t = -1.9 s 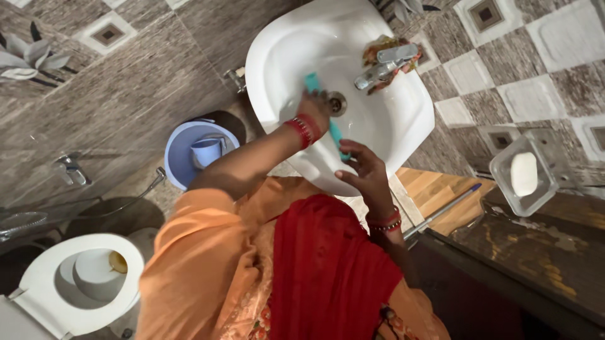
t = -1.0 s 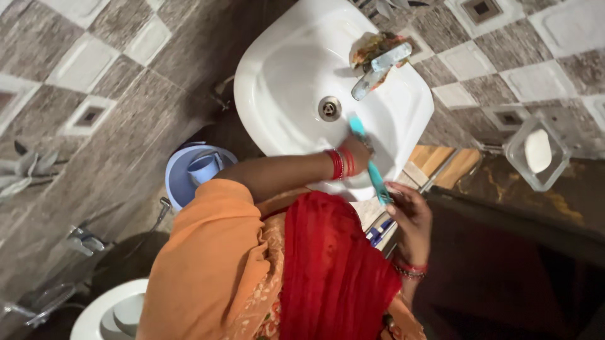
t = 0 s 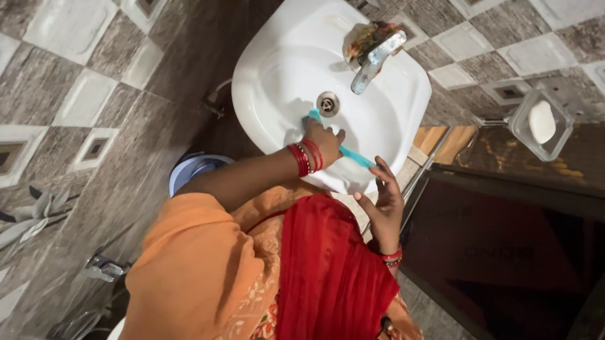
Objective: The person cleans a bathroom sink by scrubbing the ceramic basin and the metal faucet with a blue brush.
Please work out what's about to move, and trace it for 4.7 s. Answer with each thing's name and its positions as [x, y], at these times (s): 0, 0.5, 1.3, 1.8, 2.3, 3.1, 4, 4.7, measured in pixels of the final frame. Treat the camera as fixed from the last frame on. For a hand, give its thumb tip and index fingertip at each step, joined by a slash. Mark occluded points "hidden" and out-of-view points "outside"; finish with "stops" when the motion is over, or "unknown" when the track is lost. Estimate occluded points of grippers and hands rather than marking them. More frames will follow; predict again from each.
turquoise blue scrub brush: [342, 147] [336, 113] [346, 154] [342, 122] [338, 109] [353, 163] [376, 145] [358, 174]
left hand: [337, 152]/[337, 131] [331, 115]/[335, 110] [340, 159]/[336, 154] [341, 127]/[334, 118] [337, 118]/[339, 103] [348, 171]/[342, 161] [382, 159]/[372, 138] [359, 194]/[356, 177]
right hand: [353, 195]/[368, 170] [342, 146]/[336, 135] [352, 171]/[358, 149] [350, 134]/[358, 122] [338, 129]/[380, 97] [372, 173]/[438, 158] [387, 168]/[421, 146] [373, 234]/[387, 196]

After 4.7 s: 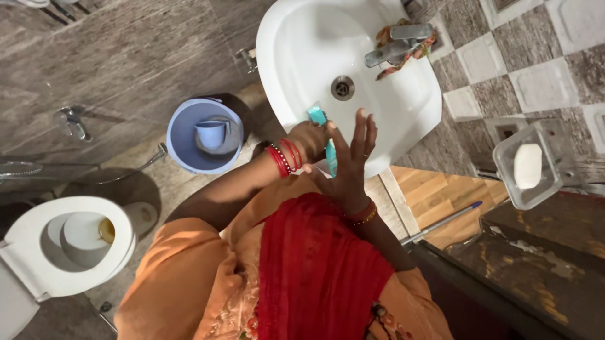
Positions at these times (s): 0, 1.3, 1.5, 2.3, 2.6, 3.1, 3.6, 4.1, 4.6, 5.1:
turquoise blue scrub brush: [326, 141] [342, 98] [340, 100] [342, 106] [343, 123] [351, 132] [351, 126] [322, 123] [362, 158] [324, 112]
left hand: [318, 160]/[324, 145] [336, 115]/[338, 90] [339, 113]/[328, 109] [337, 111]/[335, 109] [322, 126]/[325, 123] [348, 143]/[337, 131] [350, 132]/[343, 124] [326, 126]/[323, 118] [364, 168]/[350, 164] [321, 119]/[315, 120]
right hand: [303, 164]/[332, 124] [326, 96]/[356, 76] [330, 78]/[362, 57] [332, 71]/[366, 52] [348, 86]/[386, 75] [354, 125]/[400, 110] [349, 143]/[379, 121] [316, 149]/[321, 125] [362, 178]/[370, 162] [332, 129]/[337, 119]

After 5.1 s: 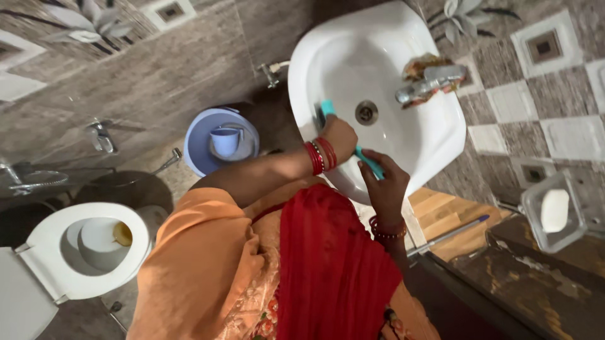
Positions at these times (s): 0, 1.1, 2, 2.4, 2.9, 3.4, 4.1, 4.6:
turquoise blue scrub brush: [351, 143] [376, 25] [338, 136] [410, 204] [370, 141] [381, 137] [376, 110] [382, 139]
left hand: [345, 147]/[339, 147] [380, 28]/[378, 24] [332, 137]/[333, 114] [409, 216]/[390, 194] [373, 156]/[357, 137] [379, 155]/[360, 144] [376, 126]/[383, 95] [380, 150]/[380, 122]
right hand: [361, 164]/[366, 154] [368, 51]/[369, 45] [350, 162]/[352, 156] [418, 229]/[430, 216] [392, 169]/[394, 158] [407, 146]/[411, 139] [367, 138]/[377, 125] [383, 170]/[395, 157]

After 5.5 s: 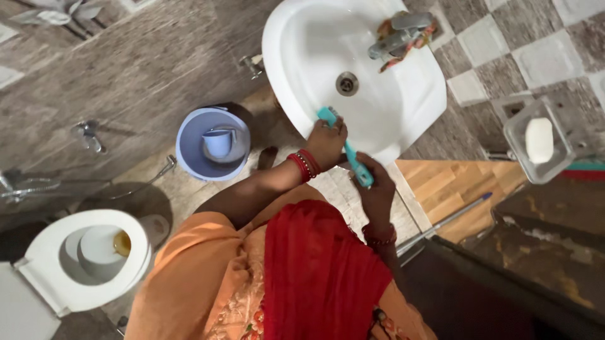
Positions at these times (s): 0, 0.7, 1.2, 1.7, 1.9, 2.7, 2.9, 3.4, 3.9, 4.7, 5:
turquoise blue scrub brush: [346, 147] [414, 190] [439, 203] [442, 200] [433, 147] [435, 123] [444, 91] [438, 135] [456, 196] [426, 197] [390, 206]
left hand: [355, 159]/[345, 130] [411, 200]/[410, 168] [432, 196]/[433, 184] [430, 195]/[424, 186] [434, 144]/[432, 133] [429, 122]/[436, 112] [442, 93]/[443, 82] [437, 131]/[446, 122] [448, 187]/[450, 183] [418, 193]/[417, 184] [384, 199]/[379, 191]
right hand: [350, 171]/[360, 154] [408, 214]/[422, 208] [437, 230]/[453, 232] [446, 219]/[456, 221] [419, 174]/[433, 173] [424, 149]/[429, 148] [435, 118]/[441, 117] [420, 157]/[428, 153] [446, 221]/[453, 223] [443, 231]/[440, 220] [404, 234]/[406, 225]

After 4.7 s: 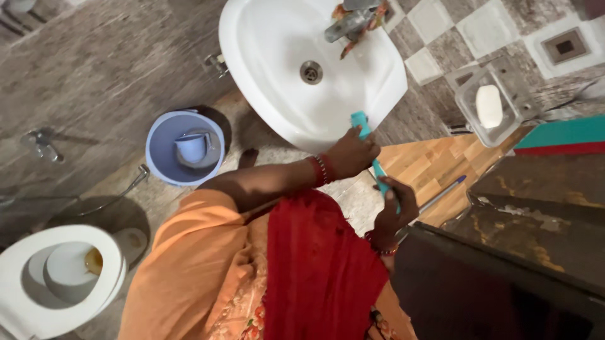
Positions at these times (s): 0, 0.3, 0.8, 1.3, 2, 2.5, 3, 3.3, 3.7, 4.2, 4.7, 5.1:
turquoise blue scrub brush: [375, 162] [340, 173] [316, 168] [239, 113] [191, 50] outside outside outside outside outside [195, 30] [240, 88]
left hand: [370, 162]/[369, 153] [336, 169]/[332, 163] [312, 167]/[304, 162] [237, 110]/[231, 99] [197, 58]/[193, 43] outside outside outside outside outside [197, 30]/[196, 20] [244, 99]/[235, 99]
right hand: [390, 190]/[387, 181] [351, 196]/[352, 187] [335, 185]/[331, 180] [255, 131]/[254, 123] [183, 67]/[181, 59] [164, 27]/[156, 12] outside outside outside outside [193, 62]/[187, 51] [237, 101]/[243, 85]

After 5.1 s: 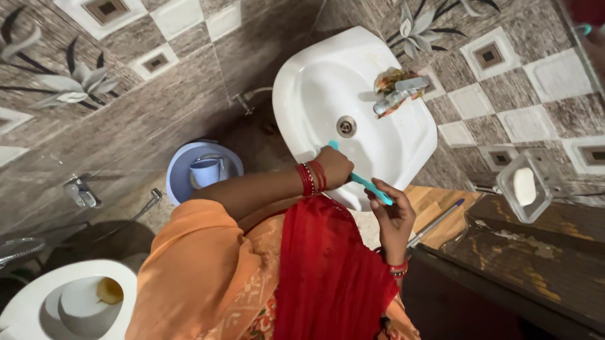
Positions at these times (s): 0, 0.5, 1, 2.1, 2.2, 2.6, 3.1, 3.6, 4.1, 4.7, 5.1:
turquoise blue scrub brush: [356, 177] [333, 148] [347, 140] [353, 142] [357, 157] [358, 140] [359, 149] [380, 183] [371, 192] [353, 175] [362, 186]
left hand: [347, 179]/[337, 177] [332, 146]/[327, 142] [342, 141]/[337, 135] [348, 145]/[349, 133] [350, 161]/[345, 156] [356, 150]/[357, 130] [355, 154]/[348, 148] [373, 188]/[367, 181] [360, 190]/[354, 189] [340, 171]/[332, 170] [342, 182]/[338, 184]
right hand: [371, 199]/[376, 185] [351, 176]/[346, 165] [360, 163]/[359, 154] [353, 165]/[365, 152] [365, 174]/[379, 162] [366, 162]/[372, 153] [370, 164]/[379, 154] [394, 192]/[404, 181] [384, 206]/[388, 193] [378, 196]/[373, 193] [383, 204]/[380, 195]

